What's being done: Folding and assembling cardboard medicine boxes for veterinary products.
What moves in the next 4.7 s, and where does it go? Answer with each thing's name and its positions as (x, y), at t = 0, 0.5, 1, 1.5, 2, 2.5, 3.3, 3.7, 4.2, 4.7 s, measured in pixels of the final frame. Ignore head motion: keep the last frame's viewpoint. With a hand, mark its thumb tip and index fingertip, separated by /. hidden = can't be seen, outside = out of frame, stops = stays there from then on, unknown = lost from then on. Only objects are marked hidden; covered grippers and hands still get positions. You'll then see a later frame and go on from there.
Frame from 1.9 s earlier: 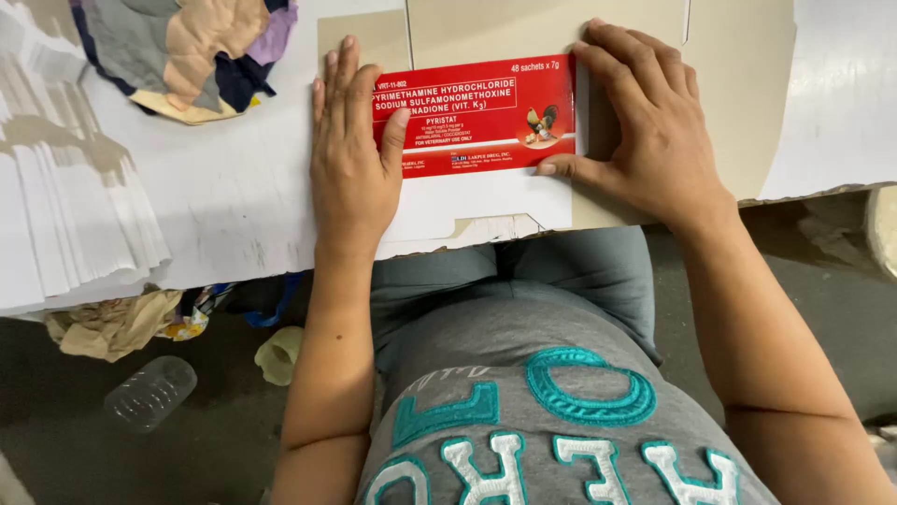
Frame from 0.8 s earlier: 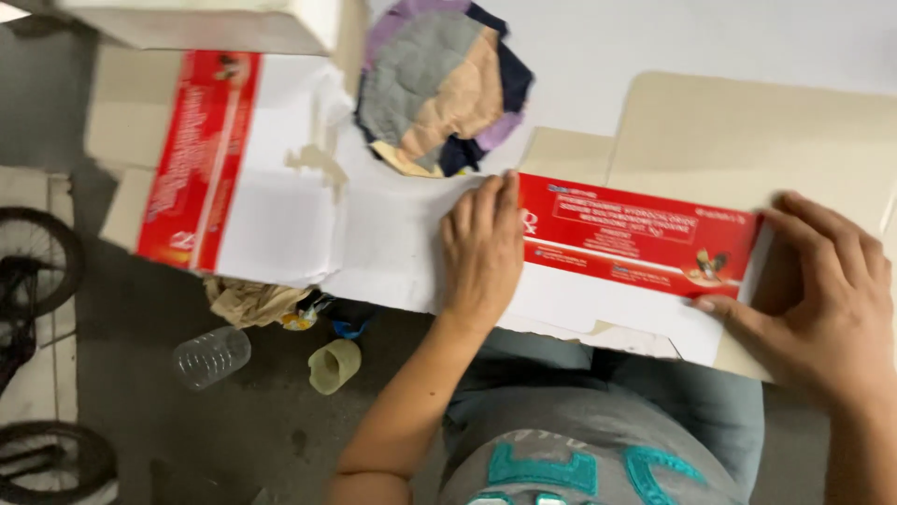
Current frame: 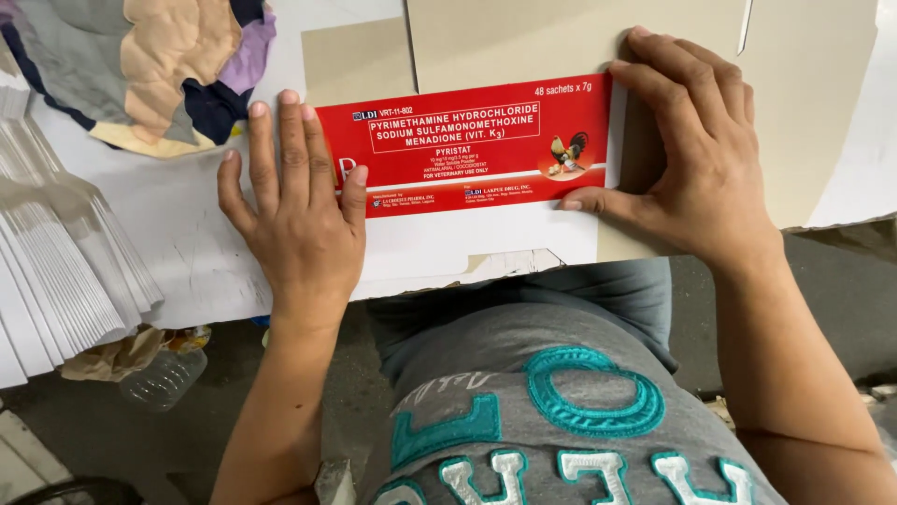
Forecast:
red and white cardboard medicine box: (533, 107) (542, 101) (524, 81) (535, 78) (530, 70) (506, 64) (489, 64) (489, 68) (489, 67) (485, 62)
left hand: (362, 165)/(308, 113) (381, 169)/(295, 94) (413, 147)/(339, 69) (534, 102)/(508, 29) (564, 51)/(541, 29) (550, 43)/(530, 26) (542, 54)/(522, 34) (539, 52)/(521, 37) (536, 48)/(518, 34) (517, 39)/(510, 29)
right hand: (558, 206)/(621, 69) (572, 205)/(629, 57) outside outside outside (564, 151)/(600, 42) (539, 187)/(563, 89) (541, 234)/(565, 150) (544, 234)/(566, 158) (742, 120)/(862, 46)

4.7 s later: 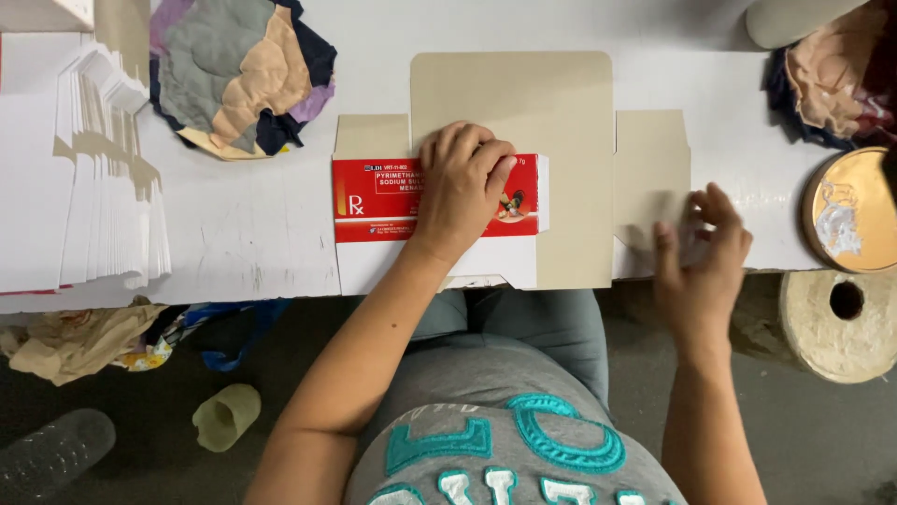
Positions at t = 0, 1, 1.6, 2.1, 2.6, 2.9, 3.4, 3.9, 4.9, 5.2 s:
red and white cardboard medicine box: (491, 171) (494, 168) (488, 170) (486, 179) (499, 173) (503, 172) (504, 173) (515, 173) (501, 173) (503, 167)
left hand: (513, 160)/(509, 154) (523, 166)/(512, 156) (527, 170)/(515, 155) (516, 188)/(509, 162) (448, 177)/(391, 114) (462, 196)/(404, 124) (473, 209)/(417, 129) (488, 217)/(454, 132) (569, 257)/(521, 136) (558, 240)/(525, 127)
right hand: (652, 227)/(709, 190) (677, 217)/(729, 189) (623, 202)/(664, 143) (562, 192)/(571, 141) (521, 234)/(591, 125) (524, 236)/(600, 127) (527, 236)/(594, 128) (577, 192)/(603, 125) (564, 217)/(617, 104) (577, 190)/(595, 122)

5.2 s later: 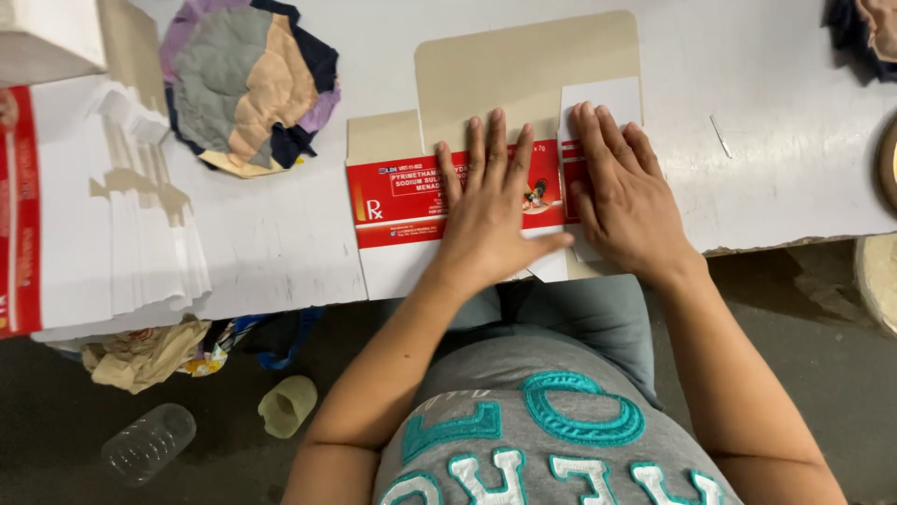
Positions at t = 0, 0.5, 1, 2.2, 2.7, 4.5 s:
red and white cardboard medicine box: (498, 164) (510, 164) (513, 174) (512, 171) (504, 170) (500, 172)
round multicolored patchwork cloth pad: (249, 87) (405, 132) (491, 156) (510, 211) (509, 174) (267, 153)
left hand: (563, 234)/(517, 121) (445, 130)/(448, 120) (546, 176)/(561, 128) (557, 198)/(543, 175) (554, 156)/(542, 136) (572, 239)/(560, 152)

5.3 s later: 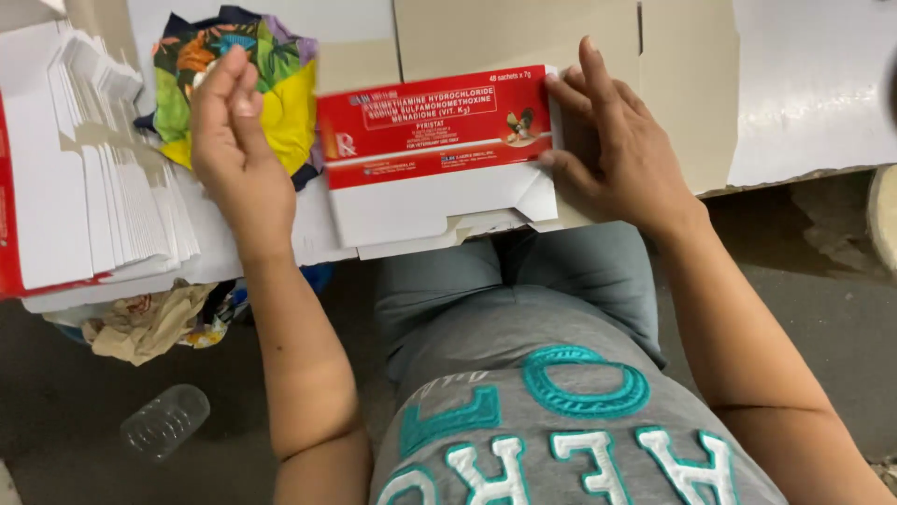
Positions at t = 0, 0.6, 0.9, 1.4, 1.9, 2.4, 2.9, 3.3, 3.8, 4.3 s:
left hand: (281, 102)/(276, 60) (411, 117)/(383, 83) (417, 122)/(385, 85) (426, 136)/(381, 80) (521, 106)/(506, 97) (531, 104)/(512, 91) (533, 98)/(519, 80) stops
right hand: (539, 161)/(592, 40) (542, 189)/(608, 43) (543, 195)/(607, 42) (538, 196)/(597, 47) (609, 166)/(680, 79) (896, 157)/outside (619, 165)/(673, 81) (523, 169)/(542, 88) (526, 207)/(546, 127) (676, 187)/(747, 120)

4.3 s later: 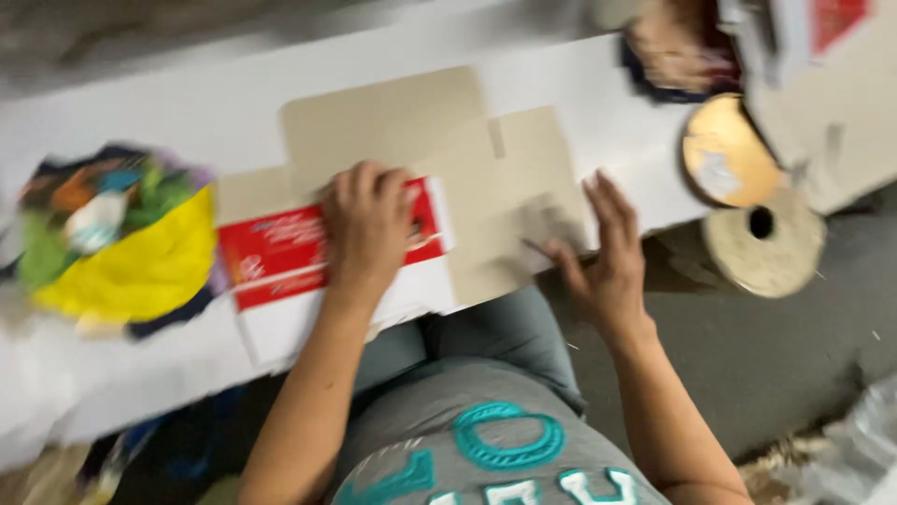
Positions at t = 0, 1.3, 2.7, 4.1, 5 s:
red and white cardboard medicine box: (387, 203) (380, 199) (375, 200) (369, 195) (381, 193)
left hand: (416, 194)/(407, 177) (412, 187)/(403, 172) (406, 184)/(397, 172) (407, 180)/(395, 170) (337, 208)/(267, 160)
right hand: (548, 249)/(584, 194) (420, 241)/(422, 176) (439, 306)/(442, 241) (452, 200)/(442, 142) (419, 255)/(450, 138)

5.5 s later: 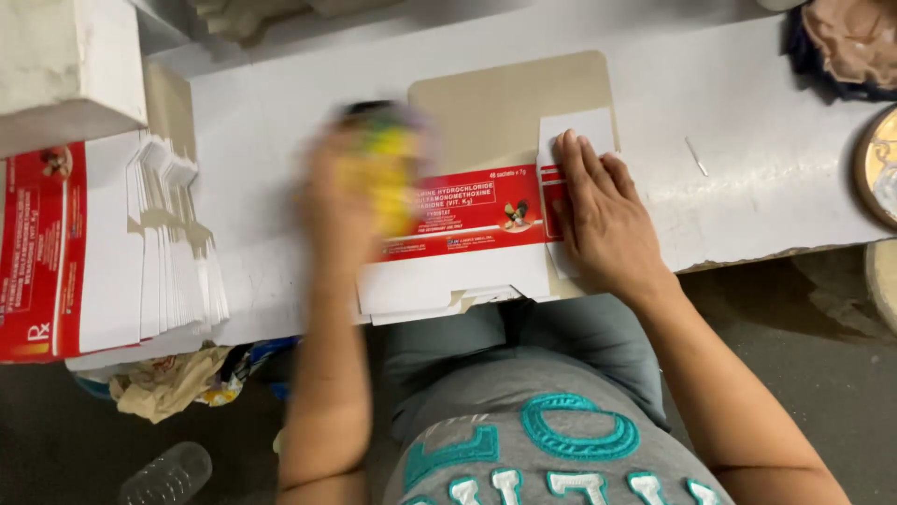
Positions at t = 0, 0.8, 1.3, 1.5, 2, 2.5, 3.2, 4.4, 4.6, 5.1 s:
red and white cardboard medicine box: hidden hidden hidden hidden hidden hidden (479, 170) (512, 175) (511, 178) (503, 175)
round multicolored patchwork cloth pad: (373, 171) (517, 258) (299, 177) (269, 169) stops
left hand: (374, 163)/(357, 138) (565, 270)/(551, 248) (323, 164)/(281, 129) (436, 190)/(439, 151) (559, 231)/(549, 166) (555, 234)/(542, 165) (309, 162)/(313, 131) (447, 212)/(422, 166) (438, 215)/(378, 176) (432, 216)/(379, 171)
right hand: (559, 199)/(570, 135) (560, 211)/(591, 129) (525, 219)/(597, 117) (516, 240)/(593, 118) (572, 175)/(596, 58) (637, 31)/(633, 13) (537, 214)/(561, 141) (538, 234)/(598, 123) (538, 241)/(597, 127) (528, 227)/(595, 120)

